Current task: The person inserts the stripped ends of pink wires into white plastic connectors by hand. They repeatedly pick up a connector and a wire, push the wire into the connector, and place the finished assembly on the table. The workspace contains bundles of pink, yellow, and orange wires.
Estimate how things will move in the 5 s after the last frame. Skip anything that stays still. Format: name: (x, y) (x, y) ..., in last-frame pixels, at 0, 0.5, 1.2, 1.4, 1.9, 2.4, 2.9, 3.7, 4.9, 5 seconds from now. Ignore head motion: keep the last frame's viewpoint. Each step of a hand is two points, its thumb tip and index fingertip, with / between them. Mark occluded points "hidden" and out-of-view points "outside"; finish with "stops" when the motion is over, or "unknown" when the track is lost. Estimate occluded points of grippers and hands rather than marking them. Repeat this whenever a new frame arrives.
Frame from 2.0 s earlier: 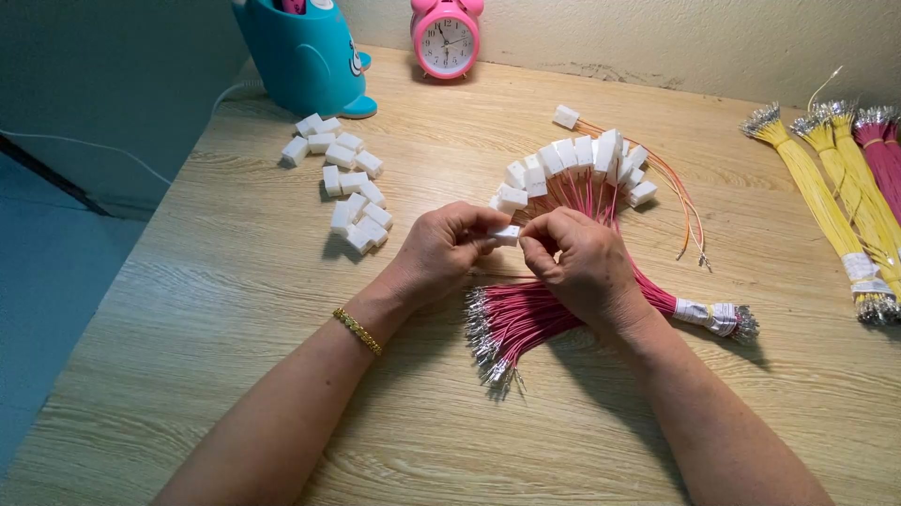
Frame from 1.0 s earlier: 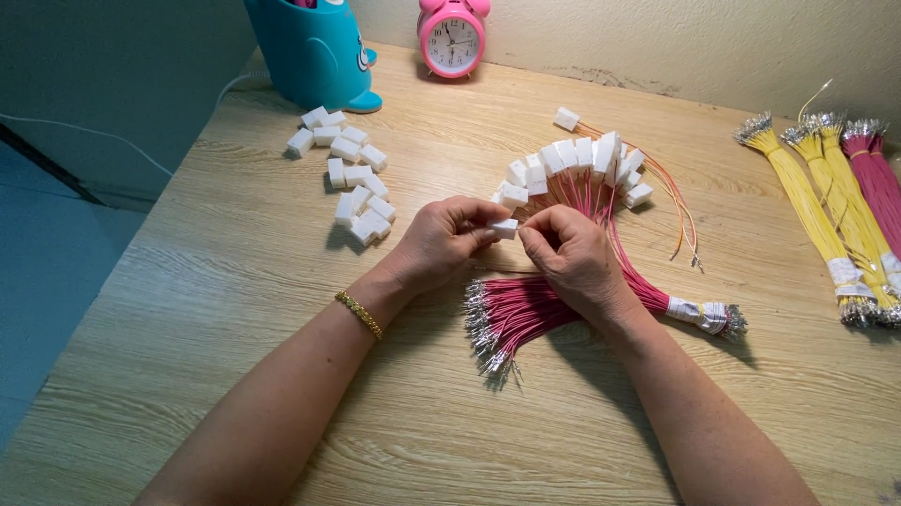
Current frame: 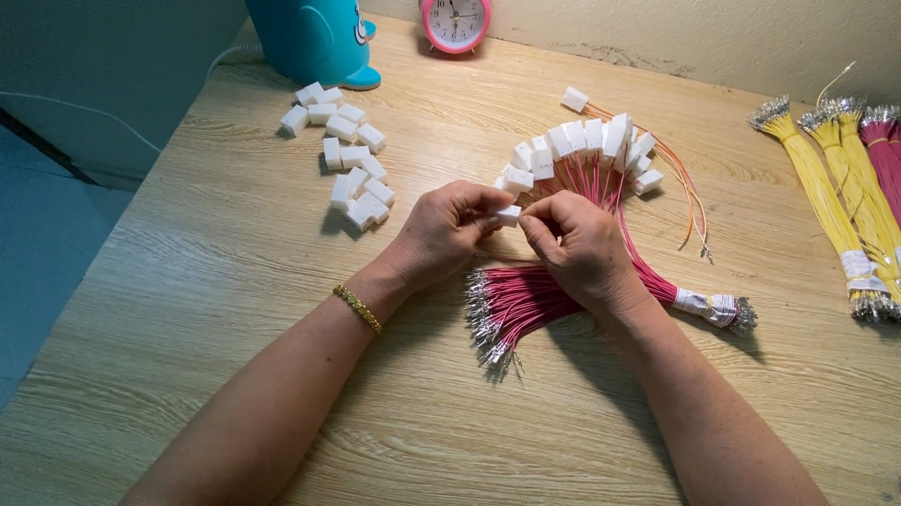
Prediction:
white plastic connector: hidden hidden hidden hidden hidden hidden hidden (323, 315) (271, 244) (271, 244)
pile of white plastic connectors: (345, 155) (345, 155) (345, 155) (345, 155) (345, 155) (355, 158) (376, 186) (396, 221) (371, 188) (371, 188)
pink wire: (510, 259) (510, 259) (494, 253) (487, 253) (503, 230) (521, 212) (521, 208) (527, 206) (543, 197) (541, 200)
left hand: (497, 215)/(508, 197) (497, 217)/(509, 192) (399, 167)/(397, 160) (396, 159)/(399, 150) (494, 226)/(489, 227) (332, 82)/(320, 63) (375, 137)/(374, 112) (408, 178)/(424, 173) (495, 202)/(498, 176) (492, 204)/(500, 178)
right hand: (523, 219)/(523, 217) (527, 211)/(525, 210) (507, 242)/(504, 236) (499, 254)/(502, 246) (509, 234)/(515, 231) (528, 215)/(526, 213) (528, 217)/(527, 215) (534, 205)/(530, 205) (548, 198)/(552, 195) (548, 204)/(552, 201)

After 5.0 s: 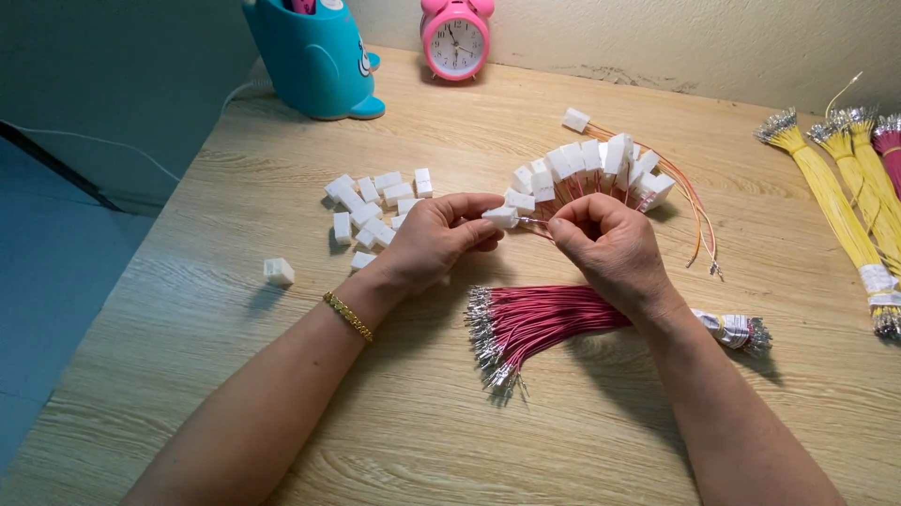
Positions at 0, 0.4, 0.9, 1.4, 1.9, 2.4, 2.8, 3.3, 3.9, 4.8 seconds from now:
white plastic connector: (501, 216) (501, 214) (501, 220) (499, 221) (505, 226) stops
pink wire: (543, 221) (543, 218) (541, 218) (540, 226) (534, 229) stops
left hand: (495, 226)/(503, 199) (491, 219)/(500, 194) (490, 215)/(497, 198) (503, 234)/(501, 195) (510, 244)/(509, 202) (505, 238)/(518, 215) (511, 243)/(518, 227) (506, 237)/(513, 221) stops
right hand: (550, 225)/(555, 222) (552, 222)/(553, 220) (550, 221)/(550, 224) (547, 228)/(549, 233) (542, 237)/(541, 238) (535, 242)/(533, 243) (536, 243)/(530, 246) (527, 235)/(524, 238) (530, 235)/(525, 236) (532, 241)/(527, 239)

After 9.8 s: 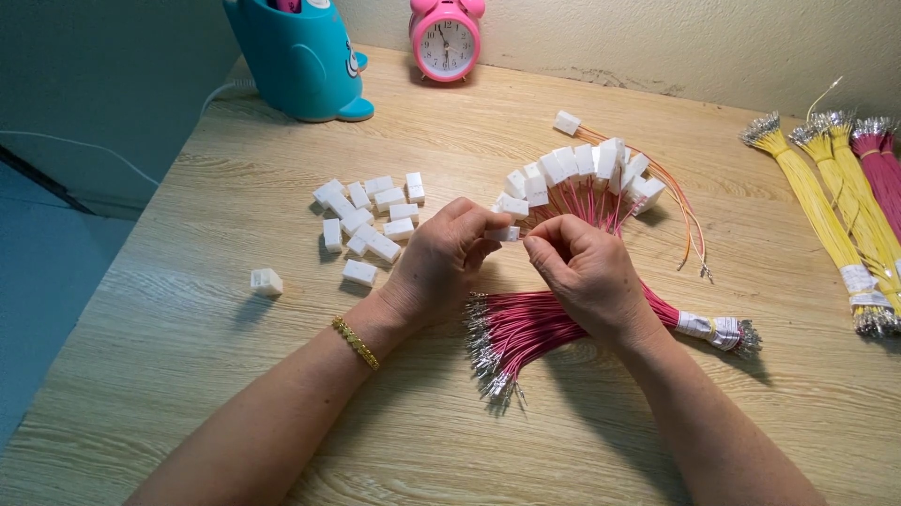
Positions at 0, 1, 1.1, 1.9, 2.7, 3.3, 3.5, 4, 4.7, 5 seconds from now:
white plastic connector: (503, 233) (505, 237) (505, 237) (597, 159) hidden hidden hidden hidden hidden hidden
white plastic connector: (414, 187) (414, 187) (414, 187) (414, 187) (414, 187) (414, 187) (414, 187) (414, 187) (437, 171) (448, 164)
pink wire: (524, 236) (523, 237) (523, 237) (623, 173) hidden hidden hidden hidden hidden hidden
pink wire: hidden hidden hidden hidden (504, 295) (504, 271) (509, 262) (509, 244) (516, 239) (524, 231)
left hand: (500, 239)/(511, 221) (503, 242)/(514, 227) (505, 242)/(513, 227) (485, 211)/(496, 162) (481, 238)/(487, 237) (481, 252)/(476, 275) (484, 253)/(486, 267) (490, 244)/(496, 239) (438, 196)/(411, 177) (450, 179)/(454, 149)
right hand: (530, 241)/(528, 242) (525, 240)/(524, 234) (528, 239)/(526, 234) (621, 178)/(622, 180) (513, 293)/(515, 288) (524, 274)/(533, 276) (526, 266)/(532, 267) (516, 249)/(517, 246) (521, 245)/(521, 244) (530, 233)/(529, 232)

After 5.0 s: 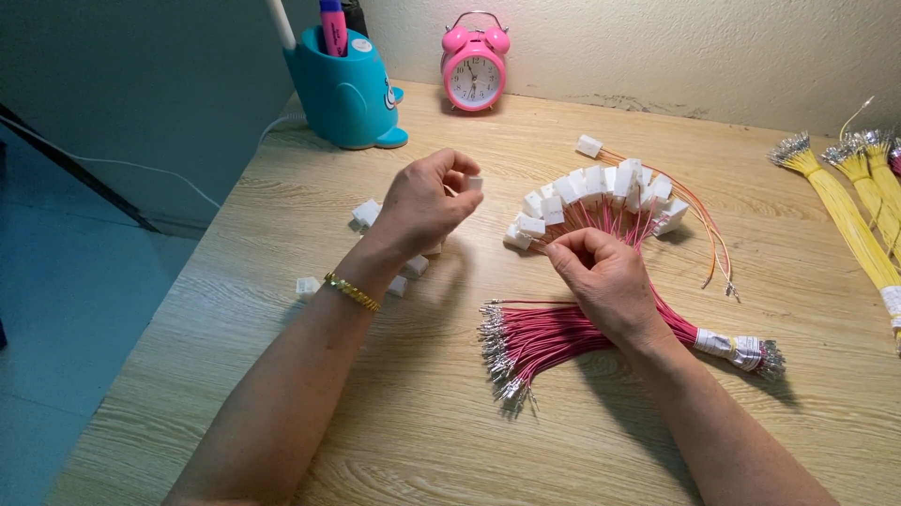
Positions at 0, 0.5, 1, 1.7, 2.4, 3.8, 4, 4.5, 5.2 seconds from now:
white plastic connector: (472, 184) (503, 230) (504, 233) (515, 240) (524, 248) (529, 252) (529, 248) (531, 252) (527, 241)
left hand: (473, 198)/(478, 171) (490, 224)/(504, 214) (496, 228)/(507, 210) (512, 245)/(520, 215) (518, 253)/(532, 231) (523, 256)/(538, 238) (522, 253)/(537, 232) (526, 258)/(538, 240) (521, 247)/(533, 227)

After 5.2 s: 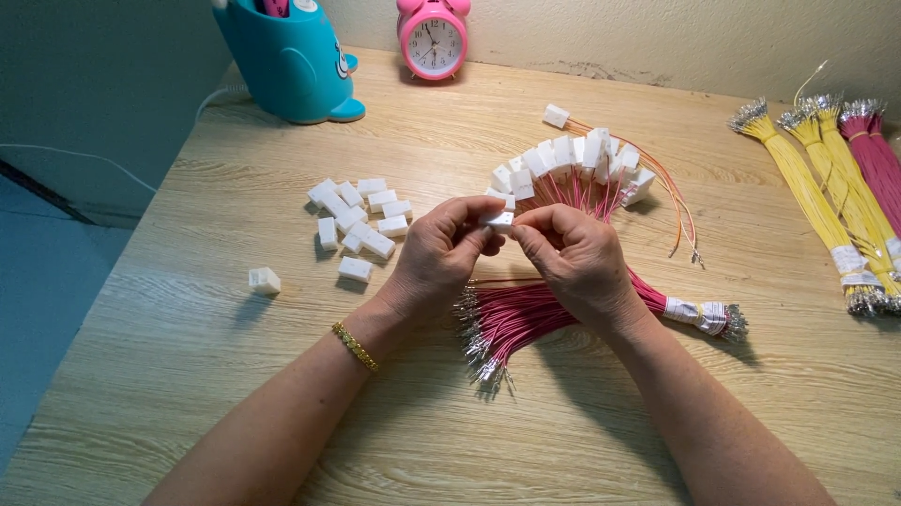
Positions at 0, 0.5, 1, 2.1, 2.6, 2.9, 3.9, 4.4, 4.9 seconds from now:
white plastic connector: (498, 219) (586, 155) hidden hidden hidden hidden hidden hidden hidden
white plastic connector: hidden hidden hidden hidden hidden (466, 215) (483, 217) stops
pink wire: (514, 225) (609, 168) hidden hidden hidden hidden hidden hidden hidden
pink wire: (512, 280) (512, 280) (485, 280) (507, 238) (510, 228) (513, 226) (520, 217) stops
left hand: (492, 226)/(504, 204) (440, 173)/(436, 108) (422, 209)/(413, 189) (488, 230)/(490, 238) (475, 223)/(487, 208) (469, 227)/(470, 181) (478, 235)/(485, 201) (479, 219)/(489, 201) (473, 218)/(490, 205)
right hand: (516, 224)/(512, 221) (602, 169)/(605, 167) (502, 274)/(498, 266) (519, 247)/(528, 244) (518, 231)/(520, 226) (521, 227)/(521, 220) (528, 215)/(531, 211) stops

